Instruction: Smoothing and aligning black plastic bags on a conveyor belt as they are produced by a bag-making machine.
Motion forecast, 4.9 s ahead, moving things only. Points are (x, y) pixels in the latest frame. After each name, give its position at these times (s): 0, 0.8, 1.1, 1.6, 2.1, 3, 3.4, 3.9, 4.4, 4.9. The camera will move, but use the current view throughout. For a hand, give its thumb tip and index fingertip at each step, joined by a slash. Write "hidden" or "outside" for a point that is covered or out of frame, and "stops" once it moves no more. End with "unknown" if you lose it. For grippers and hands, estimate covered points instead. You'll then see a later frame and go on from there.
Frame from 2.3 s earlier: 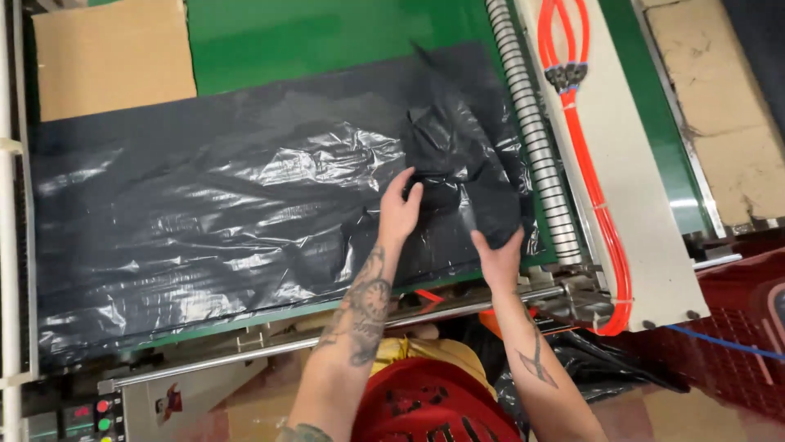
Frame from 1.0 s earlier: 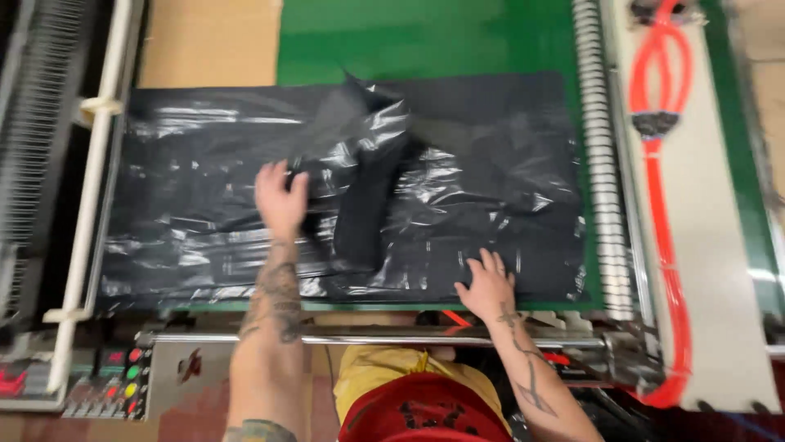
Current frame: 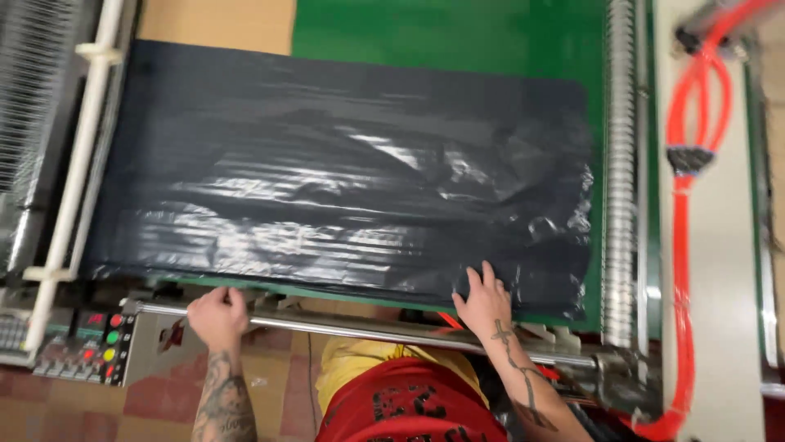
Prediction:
black plastic bag: hidden (345, 189) (359, 194) (368, 194) (368, 194) hidden hidden hidden hidden hidden
black plastic bag: hidden hidden hidden hidden (153, 164) (348, 186) (356, 187) (356, 187) hidden hidden
black plastic bag: hidden hidden hidden hidden hidden hidden hidden (193, 162) (309, 190) (347, 181)
left hand: (232, 290)/(230, 306) (394, 186)/(378, 165) (504, 286)/(516, 259) (229, 296)/(218, 322) (191, 275)/(202, 285) (378, 230)/(377, 221) (226, 301)/(226, 312) (200, 257)/(204, 260) (479, 211)/(486, 197) (254, 273)/(249, 275)
right hand: (456, 297)/(470, 272) (485, 283)/(487, 300) (480, 287)/(487, 295) (462, 288)/(485, 268) (459, 294)/(481, 269) (460, 285)/(474, 301) (452, 294)/(472, 269) (453, 299)/(473, 271) (468, 291)/(477, 285) (459, 315)/(472, 295)

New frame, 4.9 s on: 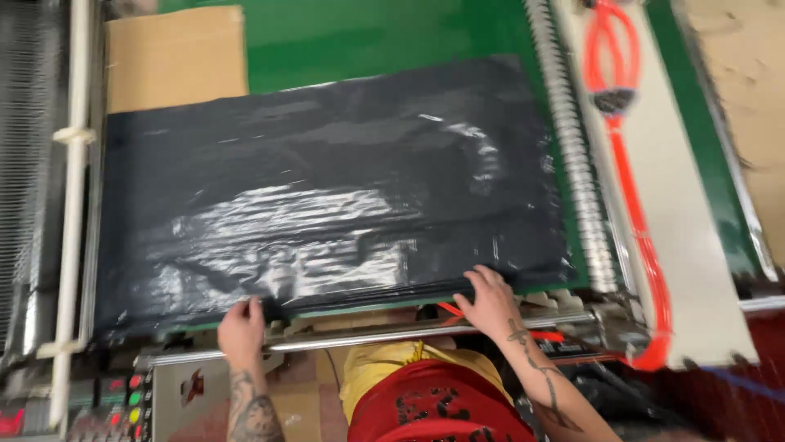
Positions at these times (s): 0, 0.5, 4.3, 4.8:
black plastic bag: (325, 196) (345, 203) hidden hidden
left hand: (257, 302)/(253, 305) (206, 328)/(216, 345) unknown

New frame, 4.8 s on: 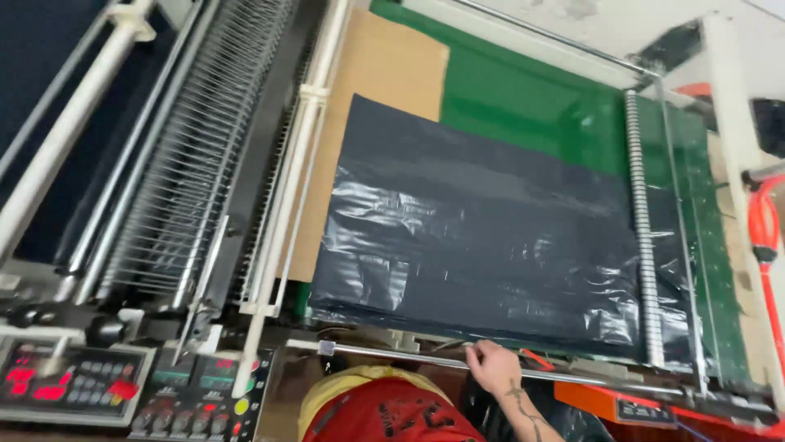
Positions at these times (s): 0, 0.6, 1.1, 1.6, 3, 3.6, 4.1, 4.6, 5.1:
black plastic bag: hidden hidden hidden hidden hidden hidden (387, 190) (470, 231) (435, 221)
right hand: (469, 350)/(475, 358) (447, 323)/(457, 330) (399, 333)/(402, 330) (390, 356)/(392, 354) (445, 341)/(446, 346) (453, 306)/(459, 299) (420, 268)/(405, 256) (567, 292)/(575, 284) (519, 351)/(516, 347)

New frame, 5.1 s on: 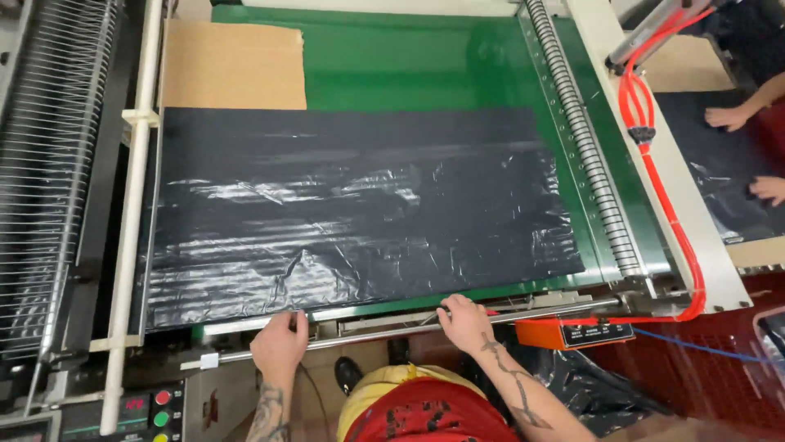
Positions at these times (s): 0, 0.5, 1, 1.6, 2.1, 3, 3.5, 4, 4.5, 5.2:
black plastic bag: hidden (181, 209) (360, 189) (380, 193) (396, 207) hidden hidden hidden hidden hidden
black plastic bag: hidden hidden hidden hidden hidden hidden hidden (226, 206) (383, 194) (386, 198)
left hand: (299, 313)/(293, 335) (288, 326)/(283, 334) (447, 190)/(426, 173) (429, 247)/(423, 239) (282, 312)/(278, 316) (317, 305)/(292, 291) (295, 297)/(288, 302) (255, 290)/(263, 289) (489, 178)/(472, 165) (280, 300)/(273, 322)
right hand: (440, 310)/(442, 308) (501, 295)/(509, 286) (514, 288)/(525, 295) (511, 292)/(515, 292) (476, 257)/(477, 247) (551, 207)/(561, 217) (505, 292)/(515, 276) (508, 291)/(513, 280) (516, 281)/(524, 288) (510, 284)/(514, 277)

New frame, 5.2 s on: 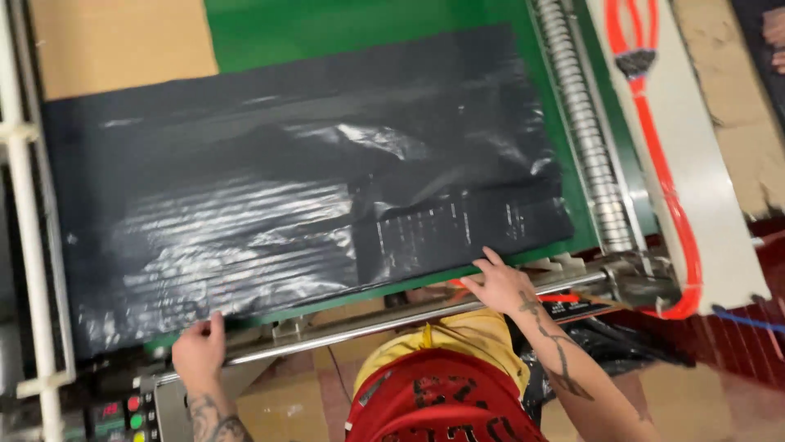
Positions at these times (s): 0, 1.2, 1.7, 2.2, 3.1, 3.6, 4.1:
black plastic bag: hidden hidden hidden (132, 211) (298, 195) stops
left hand: (217, 316)/(218, 335) (423, 154)/(419, 146) (181, 330)/(188, 350) (170, 316)/(179, 319) (405, 216)/(399, 203) (222, 325)/(221, 327) (212, 201)/(193, 194)
right hand: (463, 279)/(476, 263) (474, 263)/(484, 263) (467, 272)/(484, 251) (471, 266)/(484, 261) (478, 263)/(490, 249) (518, 250)/(527, 261) (492, 278)/(516, 300)

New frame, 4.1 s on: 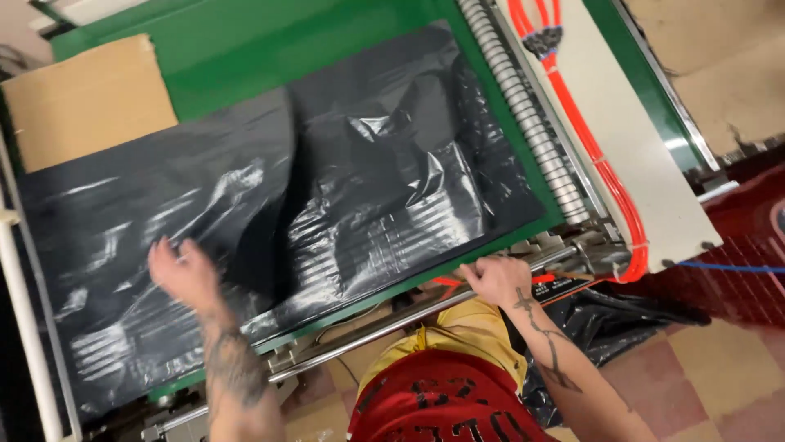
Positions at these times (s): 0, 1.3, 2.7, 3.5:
black plastic bag: (166, 246) (271, 219) hidden hidden
black plastic bag: hidden hidden (257, 215) (418, 170)
left hand: (184, 243)/(164, 240) (193, 364)/(209, 385) (286, 304)/(285, 304) (199, 373)/(212, 386)
right hand: (460, 267)/(489, 284) (479, 231)/(492, 224) (439, 238)/(450, 225) (257, 248)/(272, 221)

